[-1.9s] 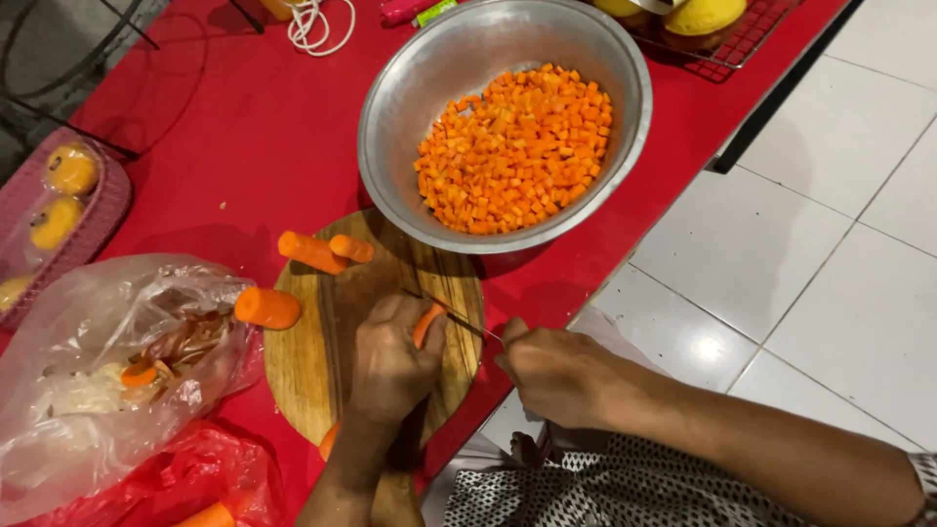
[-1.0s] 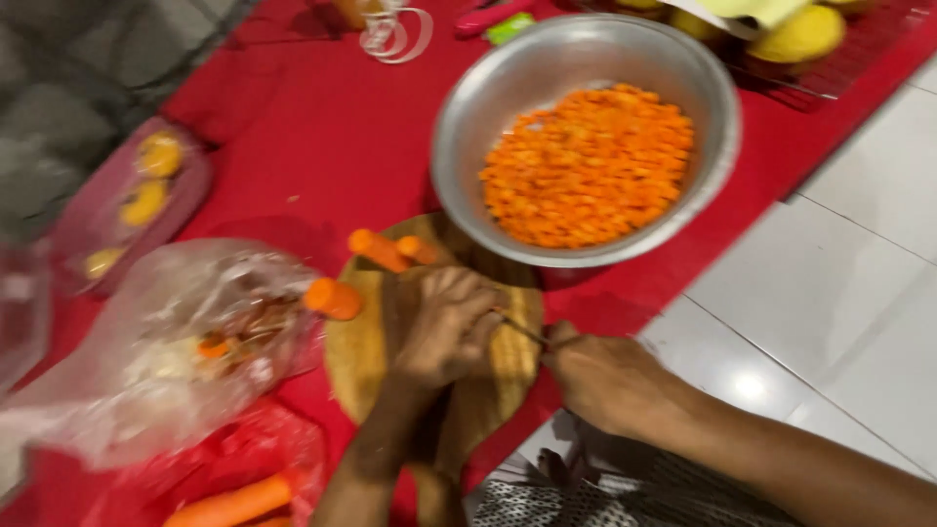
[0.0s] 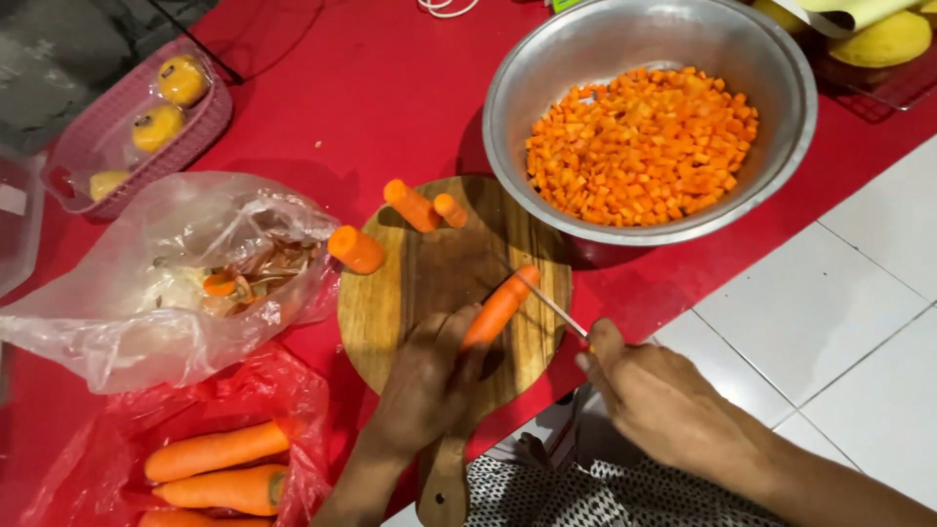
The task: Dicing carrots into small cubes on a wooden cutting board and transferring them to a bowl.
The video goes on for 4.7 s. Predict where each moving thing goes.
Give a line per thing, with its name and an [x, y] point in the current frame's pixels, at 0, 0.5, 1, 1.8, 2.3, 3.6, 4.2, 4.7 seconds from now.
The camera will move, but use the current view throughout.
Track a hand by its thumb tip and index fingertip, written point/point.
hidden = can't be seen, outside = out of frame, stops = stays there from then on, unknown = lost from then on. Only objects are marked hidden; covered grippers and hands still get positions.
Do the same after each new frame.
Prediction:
yellow-handled knife: [556, 309] [518, 312] [515, 317] [498, 309] [488, 304] [481, 350] [502, 359] [500, 353]
long carrot, thick end: [483, 325] [469, 317] [483, 304] [456, 325] [441, 337] [461, 332] [440, 372] [440, 372]
thin carrot tip piece: hidden hidden [506, 274] [508, 263] [406, 258] stops
left hand: [481, 346]/[476, 307] [477, 329]/[472, 293] [477, 295]/[471, 270] [515, 270]/[517, 241] [404, 263]/[391, 248] [456, 356]/[450, 344] [503, 292]/[491, 256] [539, 288]/[507, 251]
right hand: [579, 367]/[596, 368] [553, 374]/[567, 378] [581, 378]/[563, 388] [511, 339]/[522, 330] [527, 345]/[529, 334] [501, 392]/[521, 399] [549, 403]/[543, 406] [529, 402]/[534, 395]

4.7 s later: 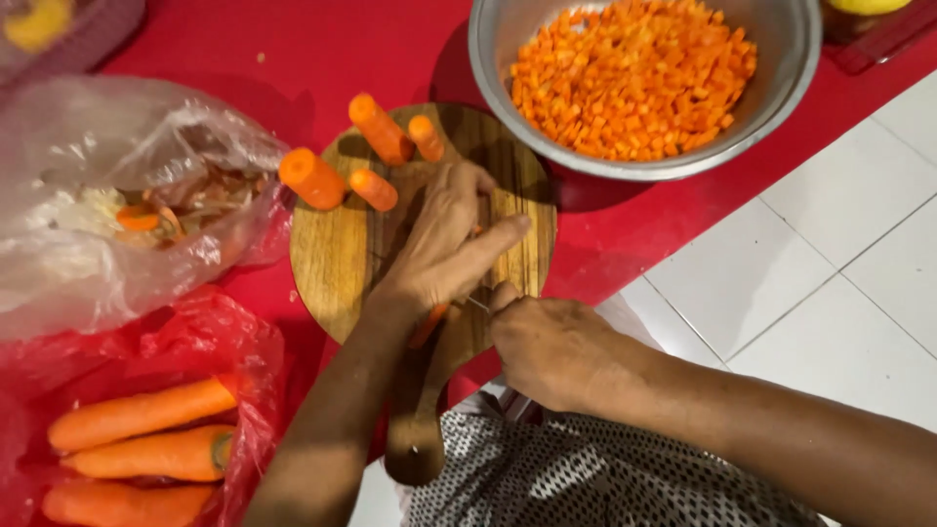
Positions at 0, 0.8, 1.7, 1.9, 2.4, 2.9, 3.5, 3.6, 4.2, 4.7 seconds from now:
yellow-handled knife: [477, 303] [454, 282] [406, 268] [412, 270] [455, 279] [499, 289] [502, 291] [517, 293] [497, 341] [483, 335]
long carrot, thick end: [432, 318] [432, 318] [432, 318] [425, 312] [468, 292] [477, 293] [463, 304] [464, 303] [463, 296] [461, 293]
medium carrot chunk: hidden [455, 220] [304, 229] [298, 236] stops
left hand: [528, 229]/[490, 189] [478, 225]/[450, 216] [310, 226]/[286, 225] [439, 300]/[396, 273] [467, 321]/[433, 296] [467, 314]/[441, 275] [473, 308]/[461, 301] [476, 308]/[461, 299] [474, 315]/[457, 308] [471, 317]/[452, 310]
right hand: [508, 353]/[511, 346] [480, 319]/[490, 306] [478, 316]/[480, 297] [481, 316]/[480, 302] [617, 480]/[613, 447] [542, 352]/[565, 354] [540, 350]/[554, 340] [556, 361]/[575, 355] [549, 386]/[578, 393] [521, 350]/[565, 352]

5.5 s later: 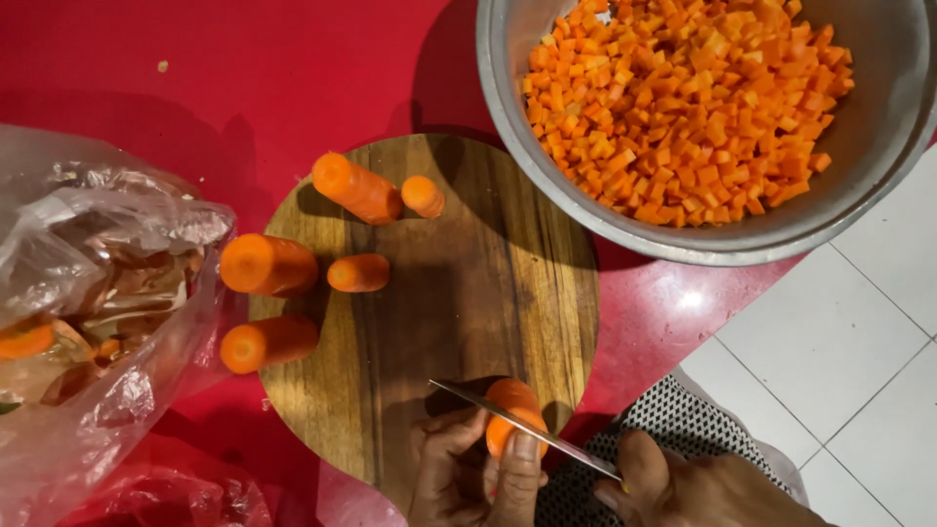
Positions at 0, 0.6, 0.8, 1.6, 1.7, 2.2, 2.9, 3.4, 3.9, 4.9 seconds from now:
yellow-handled knife: [533, 430] [517, 388] [527, 383] [533, 436] [522, 427] [511, 384] [554, 403] [535, 393] [543, 438] [519, 390]
right hand: [602, 492]/[641, 478] [573, 459]/[595, 440] [574, 436]/[589, 404] [591, 486]/[637, 480] [583, 486]/[624, 471] [575, 447]/[574, 416] [598, 468]/[625, 446] [576, 453]/[591, 429] [618, 492]/[645, 470] [596, 465]/[601, 427]

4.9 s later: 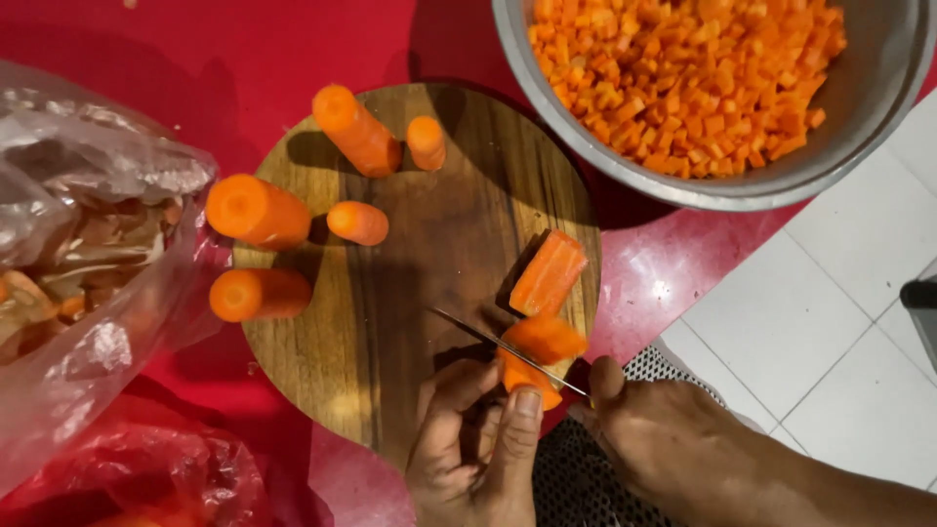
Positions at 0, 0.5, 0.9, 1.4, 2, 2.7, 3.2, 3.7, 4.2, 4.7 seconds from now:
yellow-handled knife: [515, 353] [537, 332] [557, 390] [527, 387] [505, 351] [527, 349] [515, 370] [526, 391] [521, 391] [500, 389]
long carrot, thick end: [529, 381] [526, 375] [525, 372] [524, 378] [528, 386] [522, 369] [499, 387] [492, 394] [497, 384] [493, 381]
left hand: [527, 394]/[510, 373] [521, 396]/[502, 377] [527, 396]/[507, 388] [526, 401]/[502, 391] [530, 400]/[501, 378] [530, 392]/[505, 351] [502, 401]/[480, 371] [501, 414]/[472, 388] [524, 410]/[470, 380] [521, 410]/[470, 382]
right hand: [594, 421]/[596, 387] [584, 408]/[616, 402] [609, 456]/[647, 423] [587, 443]/[630, 421] [564, 402]/[590, 391] [569, 412]/[589, 395] [567, 434]/[582, 419] [580, 461]/[599, 435] [579, 462]/[599, 429] [566, 461]/[597, 445]

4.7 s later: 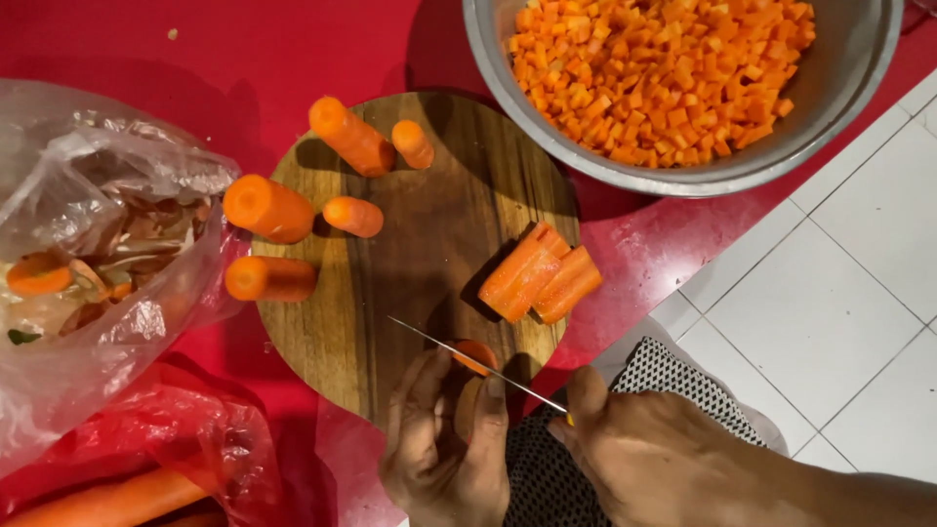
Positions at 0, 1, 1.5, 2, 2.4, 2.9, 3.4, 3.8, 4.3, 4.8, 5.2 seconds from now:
yellow-handled knife: [490, 372] [482, 350] [506, 353] [486, 375] [565, 420] [524, 387] [539, 424] [471, 303] [486, 233] [470, 196] [491, 185]
long carrot, thick end: [473, 357] [480, 353] [487, 347] [489, 422] outside [502, 499] [509, 446] [470, 326] [465, 314] [433, 278] [418, 251]
stack of flat carrot slices: [539, 275] [539, 275] [539, 275] [539, 275] [539, 275] [539, 275] [539, 275] [539, 275] [539, 275] [495, 257] [493, 253]
left hand: [498, 384]/[452, 359] [500, 368]/[451, 342] [502, 366]/[456, 340] [334, 399]/[425, 380] outside/[539, 462] [374, 409]/[557, 411] [355, 340]/[494, 431] [335, 262]/[461, 249] [363, 239]/[397, 222] [452, 325]/[430, 279] [443, 297]/[421, 249]
right hand: [551, 439]/[582, 425] [602, 425]/[571, 399] [582, 396]/[567, 391] [547, 441]/[552, 408] [587, 449]/[589, 416] [556, 456]/[566, 440] [538, 483]/[517, 398] [512, 388]/[537, 397] [528, 308]/[535, 298] [514, 271]/[514, 275] [528, 260]/[542, 277]

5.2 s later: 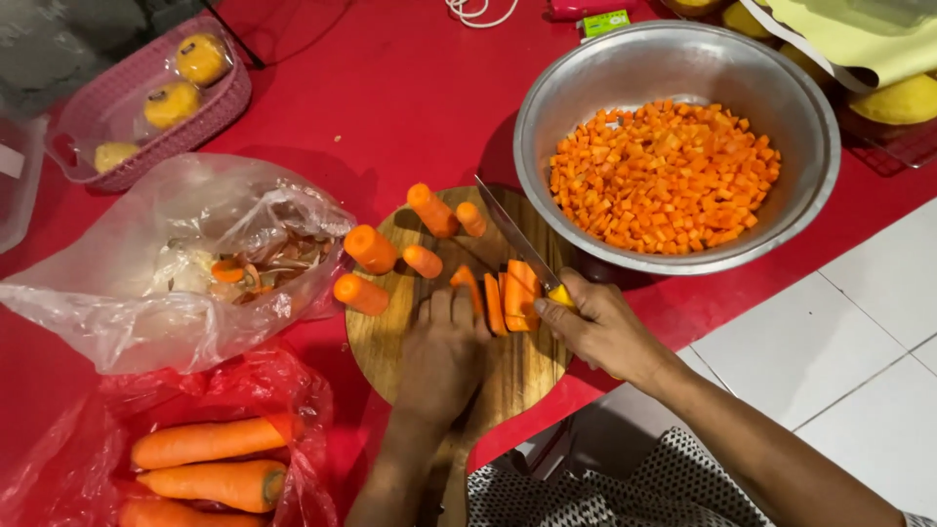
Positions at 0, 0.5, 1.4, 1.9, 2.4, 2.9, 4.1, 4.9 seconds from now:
yellow-handled knife: [523, 244] [524, 241] [494, 386] [511, 391] [514, 406] [531, 424] [498, 442] [540, 348]
long carrot, thick end: [466, 287] [475, 279] [445, 395] [470, 395] [461, 381] [468, 402] [479, 447] [476, 353]
left hand: [479, 325]/[468, 285] [464, 303]/[476, 295] [442, 393]/[421, 379] [490, 396]/[458, 380] [494, 402]/[446, 370] [493, 423]/[452, 383] [471, 432]/[467, 423] [483, 359]/[478, 340]
right hand: [543, 302]/[555, 319] [535, 302]/[564, 317] [528, 441]/[525, 399] [537, 436]/[536, 425] [561, 461]/[562, 434] [570, 488]/[583, 470] [535, 505]/[566, 496] [560, 400]/[581, 396]

